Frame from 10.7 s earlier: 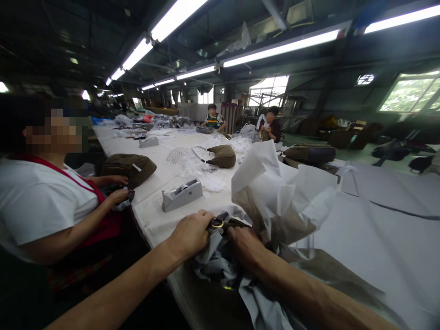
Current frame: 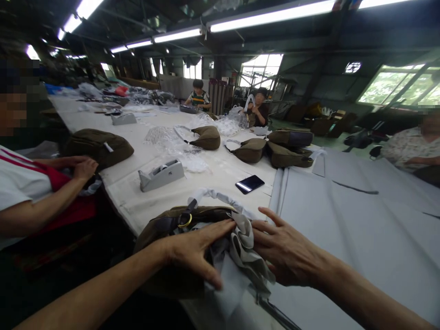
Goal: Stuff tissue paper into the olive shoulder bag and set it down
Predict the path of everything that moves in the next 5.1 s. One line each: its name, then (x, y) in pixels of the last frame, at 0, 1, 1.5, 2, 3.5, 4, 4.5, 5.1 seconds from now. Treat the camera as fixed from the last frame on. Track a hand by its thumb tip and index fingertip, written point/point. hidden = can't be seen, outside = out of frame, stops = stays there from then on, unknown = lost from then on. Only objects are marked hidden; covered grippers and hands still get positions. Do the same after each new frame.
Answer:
olive shoulder bag: (189, 257) (193, 264) (199, 264) (205, 269) (219, 269) (224, 271) (208, 259) (214, 262)
crumpled white tissue paper: (237, 257) (222, 251) (223, 249) (214, 262) (204, 259) (212, 254) (205, 246) (223, 258)
right hand: (254, 261)/(248, 256) (236, 269)/(237, 280) (242, 271)/(243, 276) (246, 309)/(234, 305) (169, 222)/(164, 221) (221, 255)/(224, 242) (229, 250)/(222, 239) (266, 321)/(264, 291)

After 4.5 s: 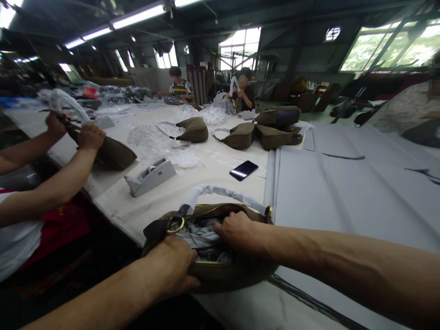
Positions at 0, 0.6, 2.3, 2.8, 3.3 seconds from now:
olive shoulder bag: (210, 252) (216, 255) (206, 266) (195, 236) (198, 210)
crumpled white tissue paper: (205, 240) (225, 248) (209, 263) (202, 222) (202, 200)
left hand: (193, 287)/(186, 271) (210, 300)/(197, 272) (163, 290)/(168, 289) unknown
right hand: (230, 240)/(221, 230) (274, 297)/(268, 271) (285, 302)/(279, 294) (242, 210)/(251, 222) (286, 256)/(288, 246)

